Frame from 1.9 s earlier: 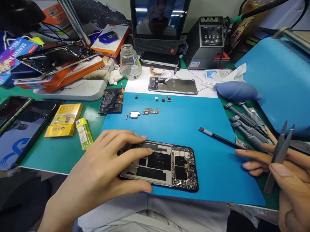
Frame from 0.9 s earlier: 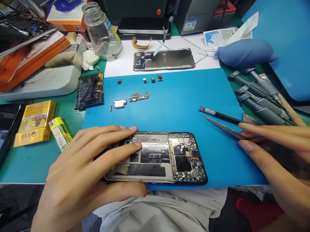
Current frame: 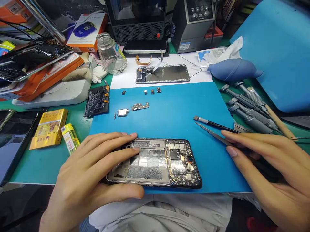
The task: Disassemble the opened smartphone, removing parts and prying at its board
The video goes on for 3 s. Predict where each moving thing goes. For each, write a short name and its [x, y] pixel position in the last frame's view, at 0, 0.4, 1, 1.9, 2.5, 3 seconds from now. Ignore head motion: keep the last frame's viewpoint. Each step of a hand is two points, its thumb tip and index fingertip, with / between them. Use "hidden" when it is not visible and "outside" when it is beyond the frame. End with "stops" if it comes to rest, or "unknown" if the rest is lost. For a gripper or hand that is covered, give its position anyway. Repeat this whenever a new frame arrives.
left hand: [142, 189]/[136, 149] [140, 189]/[137, 149] [142, 183]/[139, 149] [138, 190]/[136, 151] [141, 186]/[136, 151] [141, 182]/[137, 149]
right hand: [229, 148]/[225, 135] [231, 146]/[223, 133] [233, 147]/[223, 135] [226, 145]/[222, 129] [225, 147]/[220, 132] [229, 145]/[221, 134]

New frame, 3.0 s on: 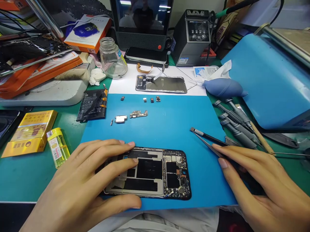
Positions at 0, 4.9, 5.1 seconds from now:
metal tweezers: [224, 158] outside outside
opened smartphone with exposed board: [148, 173] [152, 167] [152, 170]
left hand: [136, 196]/[134, 159] [137, 179]/[148, 160] [135, 180]/[143, 163]
right hand: [221, 158]/[215, 147] outside/[253, 140] [274, 155]/[225, 152]

